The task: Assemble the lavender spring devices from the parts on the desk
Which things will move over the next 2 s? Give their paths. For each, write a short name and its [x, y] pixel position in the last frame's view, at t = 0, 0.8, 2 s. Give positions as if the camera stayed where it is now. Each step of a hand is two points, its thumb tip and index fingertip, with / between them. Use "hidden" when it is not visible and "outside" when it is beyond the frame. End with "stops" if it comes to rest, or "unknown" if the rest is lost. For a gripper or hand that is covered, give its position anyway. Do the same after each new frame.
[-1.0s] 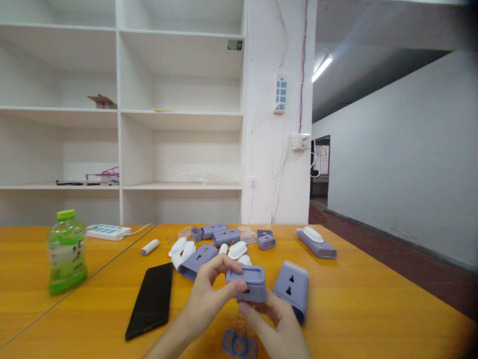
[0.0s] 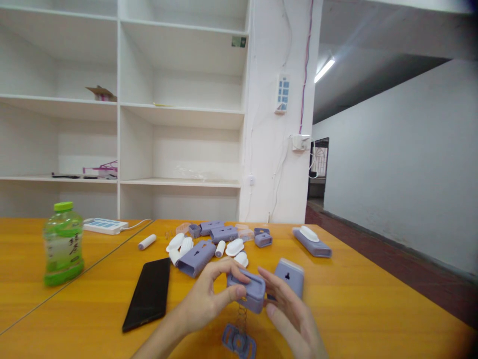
lavender end cap with spring: [247, 289] [249, 299] [248, 296]
left hand: [247, 289]/[245, 284] [249, 299]/[247, 291] [247, 300]/[237, 290]
right hand: [269, 300]/[258, 273] [257, 302]/[254, 281] [251, 298]/[245, 286]

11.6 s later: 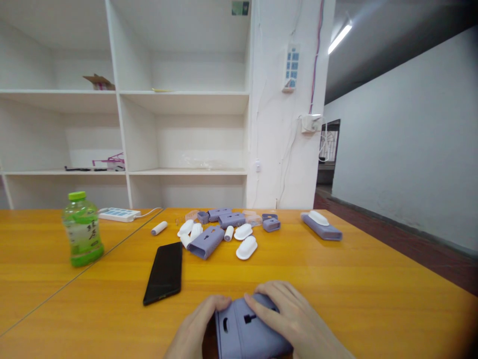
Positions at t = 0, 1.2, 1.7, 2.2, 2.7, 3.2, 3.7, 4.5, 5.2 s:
lavender housing with clear cap: [259, 325] [255, 298] [285, 289] [307, 282] [306, 280] [309, 292] [320, 297] [309, 297] [293, 288]
white oval brush: [246, 247] [246, 247] [246, 247] [246, 247] [256, 244] [299, 272] [301, 275] [300, 278] [291, 274]
right hand: outside/[245, 298] [281, 308]/[271, 270] unknown

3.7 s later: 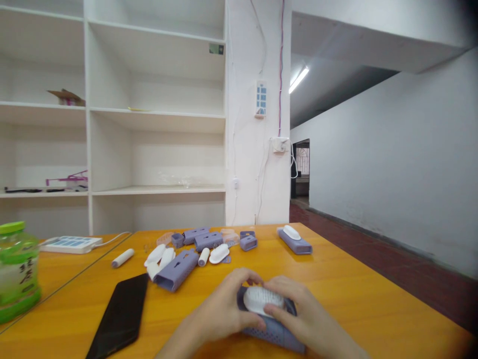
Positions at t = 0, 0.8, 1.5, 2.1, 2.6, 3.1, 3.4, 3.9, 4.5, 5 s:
lavender end cap with spring: hidden hidden hidden hidden [283, 288] [283, 264] [283, 252] stops
lavender housing with clear cap: [272, 324] [267, 324] [253, 316] [252, 295] [269, 270] [276, 242] stops
white oval brush: [263, 300] [264, 302] [255, 300] [255, 283] [270, 259] [275, 235] stops
open lavender housing: [176, 270] [176, 270] [176, 270] [176, 270] [176, 270] [176, 270] [176, 270] [186, 261] [193, 253] [250, 264]
left hand: [266, 337]/[262, 283] [264, 351]/[257, 289] [263, 349]/[254, 283] [250, 317]/[245, 268] [231, 292]/[237, 273] [233, 292]/[240, 280] [232, 291]/[240, 278] [183, 272]/[179, 259] [191, 264]/[186, 250] [230, 268]/[231, 254]
right hand: [266, 306]/[259, 288] [268, 313]/[260, 292] [255, 311]/[243, 289] [259, 301]/[251, 271] [281, 289]/[281, 267] [279, 252]/[284, 246] [279, 253]/[283, 256] [254, 274]/[251, 277] [246, 271]/[248, 277] [252, 250]/[250, 253]

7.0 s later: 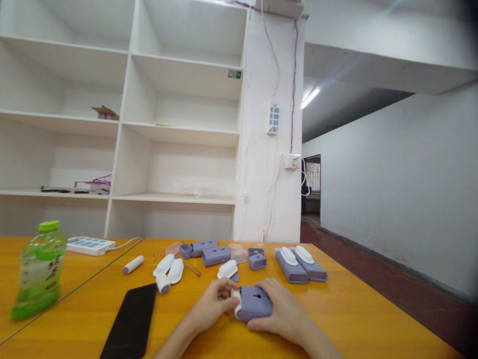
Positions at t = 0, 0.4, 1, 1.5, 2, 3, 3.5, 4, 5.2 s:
open lavender housing: [255, 302] [253, 304] [252, 303] [251, 297] [256, 285] [256, 290] [257, 292] [256, 292] [259, 299]
white roller with lavender ends: [237, 301] [236, 298] [235, 301] [236, 299] [236, 297] [233, 288] [236, 293] [236, 293] [238, 279]
left hand: [241, 298]/[238, 291] [244, 293]/[239, 288] [243, 292]/[234, 287] [240, 278]/[232, 287] [234, 276]/[235, 283] [240, 276]/[236, 278] [245, 290]/[240, 293] [244, 291]/[241, 290] [237, 277]/[244, 272]
right hand: [251, 330]/[255, 293] [251, 330]/[253, 293] [250, 329]/[252, 293] [249, 326]/[249, 282] [265, 294]/[251, 264] [257, 316]/[254, 270] [258, 320]/[253, 273] [257, 316]/[252, 271] [251, 296]/[246, 298]

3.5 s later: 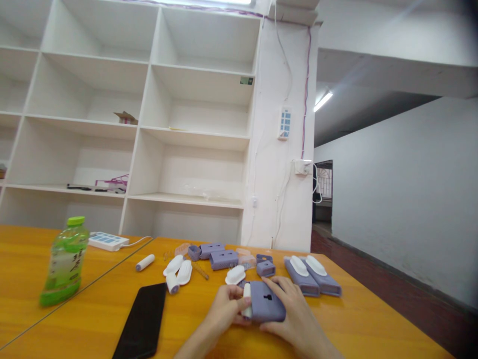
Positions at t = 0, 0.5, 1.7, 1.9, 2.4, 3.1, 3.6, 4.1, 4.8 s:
open lavender housing: [267, 301] [267, 300] [271, 309] [272, 310] [270, 312] [269, 313] [268, 312] [267, 300] [283, 286]
white roller with lavender ends: [246, 300] [246, 300] [250, 286] [253, 285] [251, 283] [250, 286] [249, 289] [248, 292] [269, 277]
left hand: [255, 298]/[249, 300] [254, 299]/[250, 297] [248, 283]/[254, 279] [250, 282]/[256, 279] [252, 284]/[257, 287] [247, 286]/[257, 287] [246, 289]/[255, 285] [263, 301]/[259, 271] [215, 248]/[233, 277]
right hand: [268, 330]/[263, 281] [267, 326]/[262, 278] [262, 304]/[256, 306] [263, 304]/[258, 312] [261, 310]/[256, 315] [258, 314]/[254, 311] [258, 314]/[253, 299] [256, 317]/[257, 282] [280, 297]/[281, 270]

